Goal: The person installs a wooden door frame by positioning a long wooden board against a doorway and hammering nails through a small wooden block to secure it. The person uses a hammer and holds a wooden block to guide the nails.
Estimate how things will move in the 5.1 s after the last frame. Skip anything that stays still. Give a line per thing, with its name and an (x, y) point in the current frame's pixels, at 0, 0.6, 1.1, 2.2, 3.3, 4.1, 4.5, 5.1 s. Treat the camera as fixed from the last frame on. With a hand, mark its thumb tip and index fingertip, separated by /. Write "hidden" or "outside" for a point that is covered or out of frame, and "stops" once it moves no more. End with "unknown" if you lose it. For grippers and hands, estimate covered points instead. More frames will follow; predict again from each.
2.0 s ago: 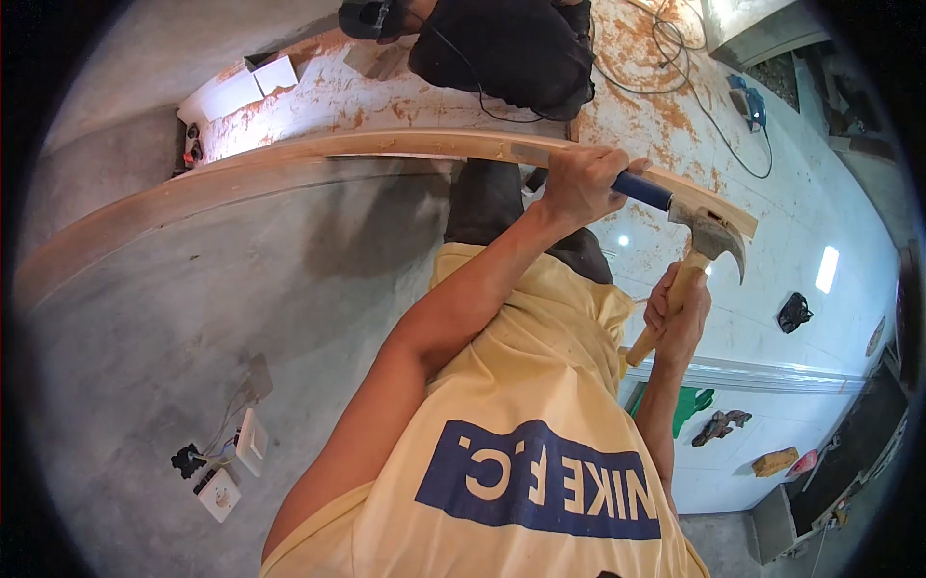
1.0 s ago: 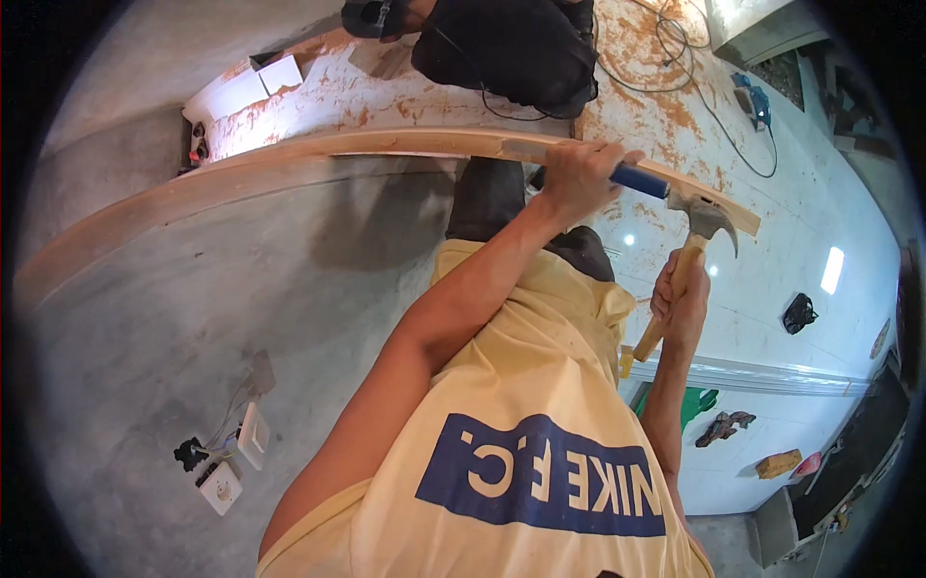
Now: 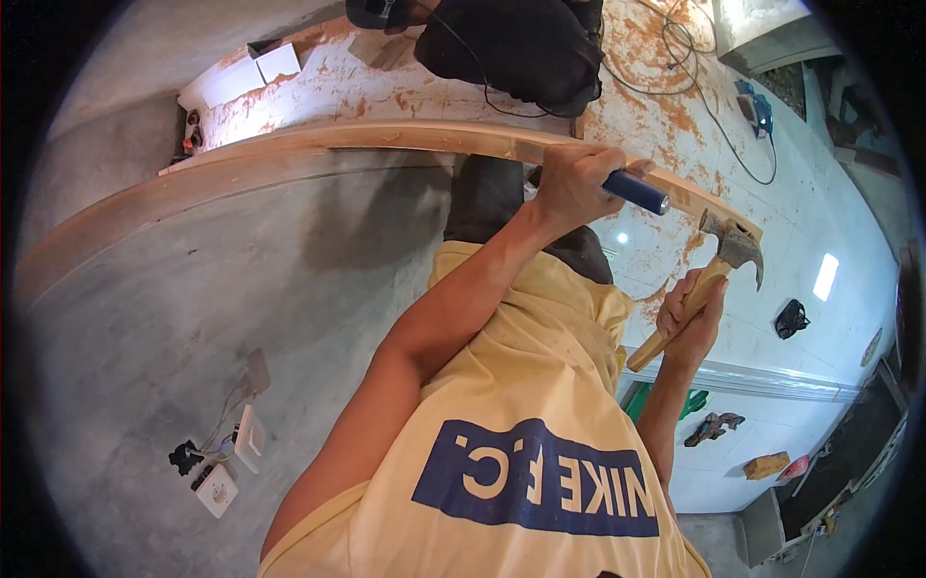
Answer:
claw hammer with wooden handle: (709, 280) (711, 284) (693, 263) (715, 279) (715, 282) (730, 288) (735, 274) (733, 272)
chisel with blue handle: (599, 176) (604, 170) (603, 172) (474, 143) (481, 162) (595, 197) (580, 181) (580, 183)
left hand: (644, 170)/(615, 174) (645, 166)/(614, 169) (642, 172)/(616, 172) (511, 132)/(490, 134) (499, 156)/(499, 140) (642, 183)/(602, 195) (623, 158)/(584, 180) (618, 159)/(585, 183)
right hand: (726, 277)/(690, 282) (726, 281)/(682, 280) (723, 273)/(683, 272) (737, 275)/(701, 280) (738, 274)/(704, 281) (751, 275)/(718, 283) (754, 262)/(719, 275) (752, 258)/(716, 269)

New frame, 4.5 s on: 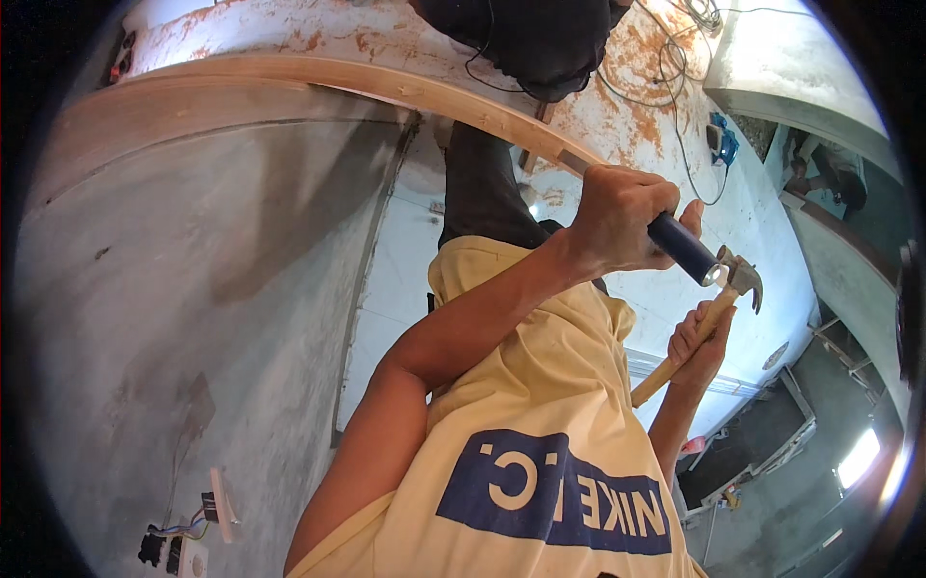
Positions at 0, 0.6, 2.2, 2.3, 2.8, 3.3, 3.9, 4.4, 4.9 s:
claw hammer with wooden handle: (716, 312) (717, 311) (750, 298) (758, 308) (767, 326) (723, 329) (709, 344) (683, 332) (683, 324)
chisel with blue handle: (644, 217) (642, 218) (634, 168) (623, 170) (452, 114) (505, 125) (650, 238) (634, 219) (632, 211)
long wooden board: (470, 110) (470, 110) (470, 110) (470, 110) (470, 110) (491, 110) (544, 129) stops
left hand: (692, 213)/(652, 219) (688, 212)/(649, 221) (681, 167)/(642, 180) (662, 162)/(641, 171) (404, 49)/(425, 91) (552, 133)/(515, 106) (669, 241)/(680, 237) (666, 224)/(657, 220) (667, 215)/(650, 210)
right hand: (734, 306)/(703, 309) (735, 304)/(703, 305) (744, 318)/(724, 306) (763, 333)/(726, 311) (783, 325)/(750, 312) (738, 331)/(706, 324) (730, 353)/(696, 333) (705, 335)/(667, 327) (702, 326)/(661, 318)

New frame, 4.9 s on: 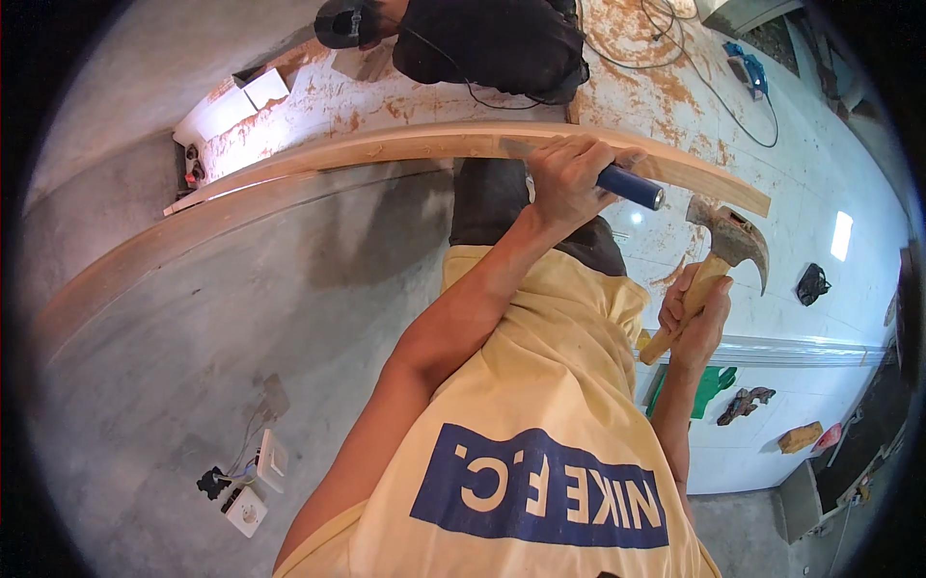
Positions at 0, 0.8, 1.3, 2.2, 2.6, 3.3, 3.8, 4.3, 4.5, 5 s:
claw hammer with wooden handle: (708, 276) (697, 259) (704, 260) (715, 268) (724, 272) (733, 293) (733, 292) (757, 314) (739, 286) (728, 271)
chisel with blue handle: (590, 172) (594, 166) (594, 166) (453, 155) (611, 203) (640, 189) (636, 179) (637, 172) stops
left hand: (634, 159)/(607, 162) (625, 172)/(630, 157) (617, 174)/(622, 155) (492, 137)/(462, 144) (647, 196)/(620, 188) (667, 191)/(676, 180) (657, 186)/(654, 171) stops
right hand: (731, 272)/(683, 277) (725, 256)/(680, 263) (723, 247)/(682, 257) (739, 258)/(701, 270) (749, 263)/(710, 270) (758, 285)/(717, 289) (758, 288)/(716, 291) (780, 304)/(736, 296) (765, 280)/(722, 285) (757, 269)/(712, 276)

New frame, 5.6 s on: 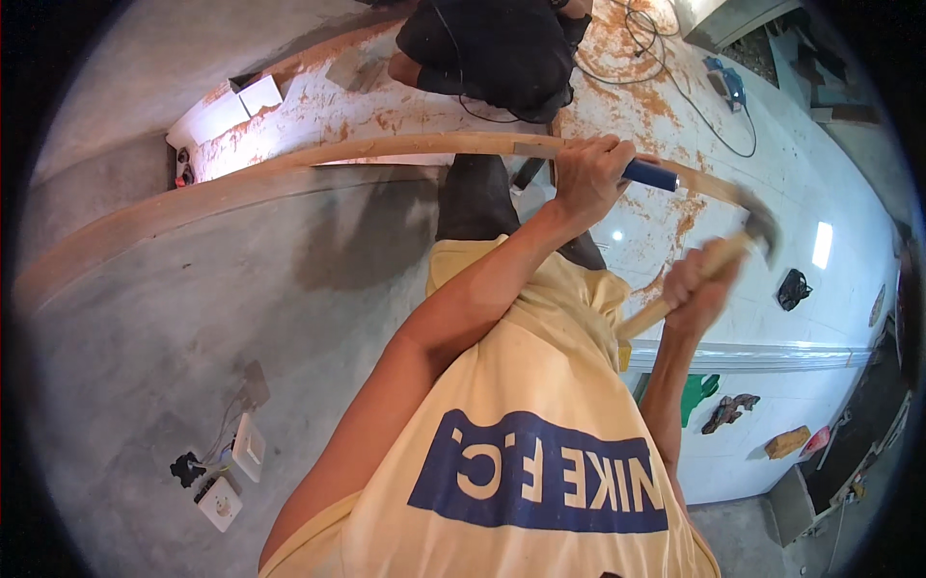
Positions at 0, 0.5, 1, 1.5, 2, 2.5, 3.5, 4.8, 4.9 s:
claw hammer with wooden handle: (719, 260) (689, 243) (689, 245) (737, 275) (725, 275) (737, 287) (697, 252) (741, 267) (748, 273)
chisel with blue handle: (608, 165) (601, 167) (573, 163) (645, 192) (626, 182) (624, 178) (614, 172) (624, 171) (626, 170)
left hand: (629, 174)/(623, 162) (621, 175)/(621, 157) (606, 170)/(610, 155) (673, 198)/(652, 184) (652, 190)/(643, 174) (655, 189)/(654, 172) (639, 178)/(640, 162) stops
right hand: (743, 257)/(703, 260) (717, 236)/(680, 248) (705, 229)/(670, 246) (764, 267)/(725, 269) (753, 269)/(713, 276) (755, 281)/(717, 282) (730, 253)/(692, 255) (766, 261)/(725, 268) (774, 268)/(732, 272)

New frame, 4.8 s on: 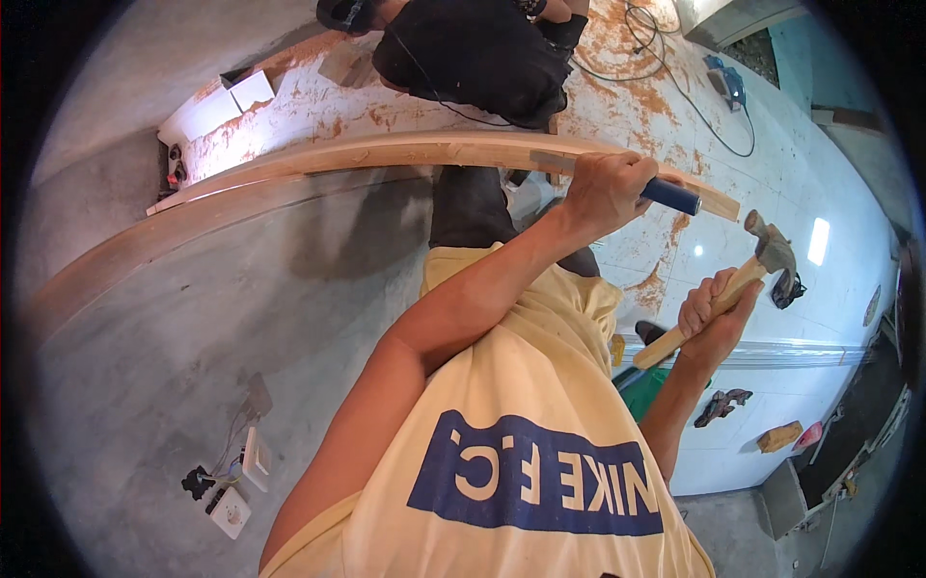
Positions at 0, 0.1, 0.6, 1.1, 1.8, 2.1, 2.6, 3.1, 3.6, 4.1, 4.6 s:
claw hammer with wooden handle: (736, 285) (743, 292) (700, 271) (687, 259) (723, 281) (715, 285) (706, 294) (721, 313) (720, 317) (716, 304) (693, 285)
chisel with blue handle: (625, 182) (627, 181) (618, 181) (596, 169) (624, 202) (621, 202) (618, 199) (617, 201) (615, 198) (616, 194) (616, 189)
left hand: (645, 193)/(644, 175) (645, 193)/(645, 174) (642, 190)/(643, 175) (623, 181)/(635, 161) (653, 204)/(653, 194) (640, 203)/(653, 191) (646, 201)/(655, 189) (641, 204)/(653, 192) (639, 203)/(647, 193) (636, 205)/(653, 185) (638, 197)/(650, 180)
right hand: (761, 280)/(721, 285) (769, 288)/(727, 290) (739, 273)/(702, 276) (730, 260)/(688, 271) (751, 279)/(710, 283) (742, 281)/(700, 288) (733, 290)/(690, 298) (732, 309)/(692, 302) (728, 309)/(686, 304) (727, 297)/(689, 295) (730, 293)/(690, 293)

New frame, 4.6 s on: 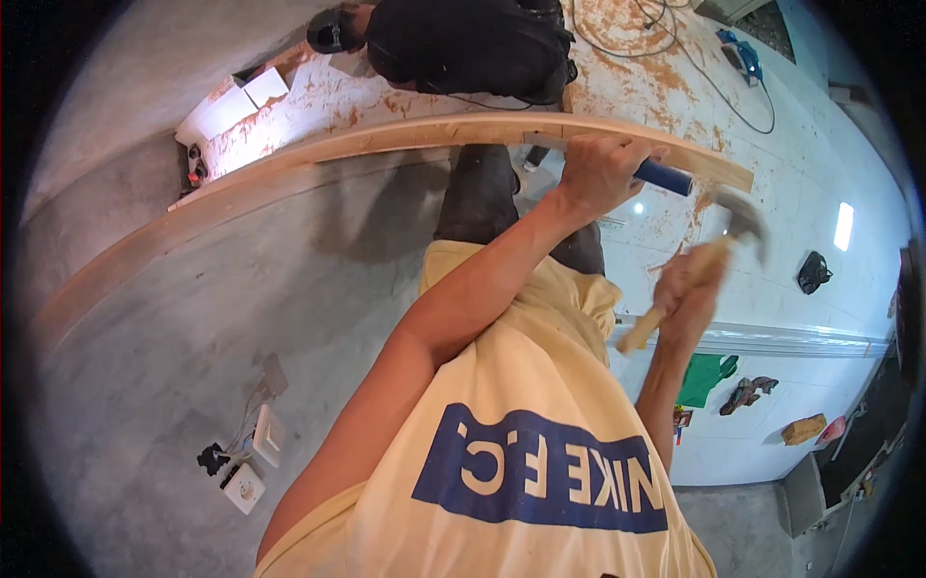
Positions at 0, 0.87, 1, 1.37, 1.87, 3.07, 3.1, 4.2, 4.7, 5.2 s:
claw hammer with wooden handle: (705, 262) (693, 249) (718, 256) (716, 261) (700, 245) (685, 233) (691, 233) (690, 235) (726, 250) (730, 260)
chisel with blue handle: (619, 163) (612, 161) (614, 161) (612, 163) (612, 156) (597, 156) (597, 155) (598, 151) (581, 143) (440, 143)
left hand: (643, 171)/(654, 152) (637, 166)/(638, 150) (637, 168)/(638, 151) (636, 174)/(641, 148) (632, 164)/(639, 144) (617, 160)/(626, 141) (618, 161)/(626, 141) (614, 158)/(622, 138) (607, 142)/(604, 129) (481, 135)/(461, 113)
right hand: (745, 271)/(702, 270) (719, 238)/(676, 253) (733, 251)/(691, 259) (742, 256)/(701, 263) (727, 235)/(687, 247) (718, 228)/(680, 244) (719, 229)/(680, 244) (710, 222)/(671, 240) (751, 243)/(710, 252) (754, 252)/(717, 261)

